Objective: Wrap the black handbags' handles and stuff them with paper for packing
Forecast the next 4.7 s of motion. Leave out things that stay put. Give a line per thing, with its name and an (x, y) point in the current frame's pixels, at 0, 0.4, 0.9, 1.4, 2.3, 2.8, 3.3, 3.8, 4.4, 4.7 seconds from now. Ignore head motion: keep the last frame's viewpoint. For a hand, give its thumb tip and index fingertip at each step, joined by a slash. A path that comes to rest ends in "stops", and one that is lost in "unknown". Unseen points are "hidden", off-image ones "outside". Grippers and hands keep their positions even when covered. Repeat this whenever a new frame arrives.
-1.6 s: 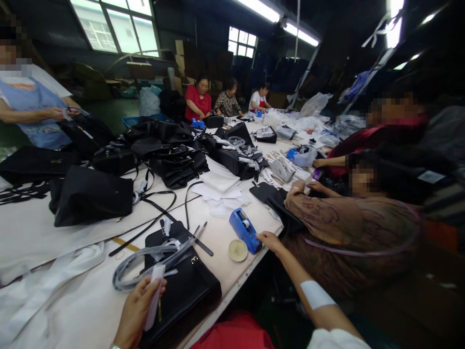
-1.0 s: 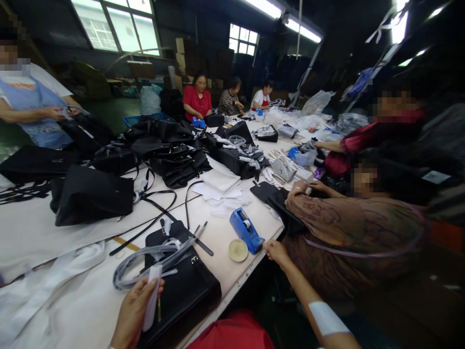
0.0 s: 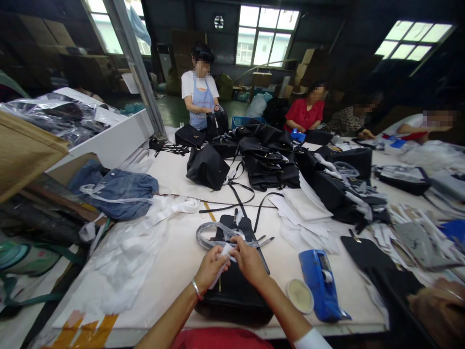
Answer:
white paper wrap: (225, 257) (217, 263) (221, 265) (216, 262) (212, 261) (213, 262) (214, 262) (215, 261) stops
left hand: (229, 254)/(229, 255) (223, 247)/(225, 250) (221, 255)/(226, 261) (214, 263)/(223, 263) (224, 267)/(222, 263) (227, 269)/(224, 264) (227, 269)/(225, 269) (221, 263)/(221, 267) (218, 272)/(221, 261) (217, 272)/(221, 259)
right hand: (234, 251)/(232, 244) (229, 247)/(228, 247) (227, 245)/(227, 247) (219, 269)/(219, 260) (351, 305)/(350, 308) (344, 307)/(345, 314) (357, 326)/(355, 333) (327, 311)/(324, 310) (218, 270)/(215, 274) (220, 268)/(221, 253)

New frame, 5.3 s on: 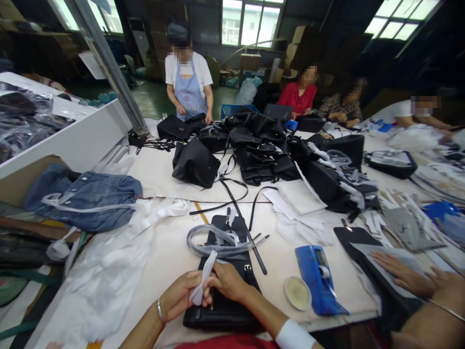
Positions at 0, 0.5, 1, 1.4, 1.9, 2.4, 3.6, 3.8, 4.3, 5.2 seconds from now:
black handbag with straps: (225, 281) (230, 282) (227, 285) (227, 281) (230, 272) (234, 264) (228, 281) stops
left hand: (206, 276)/(210, 284) (206, 268)/(212, 277) (208, 274)/(207, 266) (269, 275)/(272, 273) (263, 265)/(265, 272) (269, 257)/(268, 265) (266, 269)/(263, 253) (262, 266)/(246, 241) (263, 266)/(261, 257) (262, 265)/(259, 259)
right hand: (206, 280)/(208, 272) (243, 246)/(242, 251) (253, 266)/(253, 260) (259, 260)/(258, 265) (293, 232)/(288, 228) (290, 232)/(286, 231) (267, 256)/(258, 252) (266, 254)/(258, 246) (271, 259)/(265, 250) (271, 264)/(264, 260)

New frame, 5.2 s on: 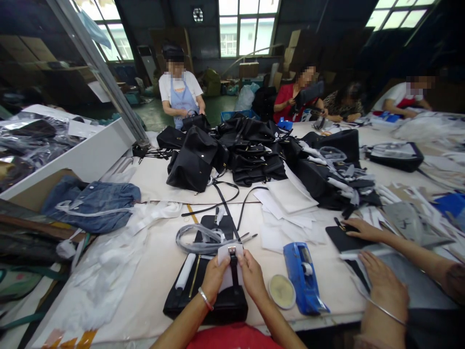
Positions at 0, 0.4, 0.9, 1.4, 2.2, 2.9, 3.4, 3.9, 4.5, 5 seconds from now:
white paper wrap: (230, 265) (230, 265) (231, 265) (232, 264) (236, 264) (235, 265) (244, 262) (250, 263) (245, 276) (246, 279)
black handbag with straps: (208, 275) (207, 276) (206, 276) (207, 275) (202, 277) (202, 277) (204, 276) (206, 276) (210, 283) (210, 288)
left hand: (231, 257)/(233, 253) (230, 257)/(234, 254) (233, 259)/(236, 256) (237, 259)/(239, 256) (238, 258)/(244, 253) (241, 260)/(243, 257) (242, 264)/(245, 258) (249, 275)/(257, 262) (251, 271)/(250, 272) (253, 273)/(251, 274)
right hand: (241, 257)/(236, 254) (241, 263)/(237, 255) (240, 261)/(238, 258) (240, 261)/(240, 258) (239, 251)/(240, 255) (245, 255)/(245, 257) (250, 252)/(250, 260) (257, 256)/(256, 264) (279, 275)/(277, 278) (325, 301)/(326, 312)

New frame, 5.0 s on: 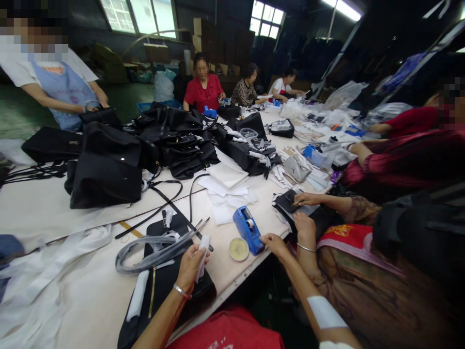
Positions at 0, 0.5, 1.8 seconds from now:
white paper wrap: (203, 256) (201, 255) (192, 252)
black handbag with straps: (168, 286) (167, 285) (158, 274)
left hand: (207, 248)/(207, 250) (204, 248)/(205, 251) (192, 241)/(197, 242)
right hand: (262, 237)/(264, 244) (268, 249)/(268, 256) (200, 235)/(198, 236)

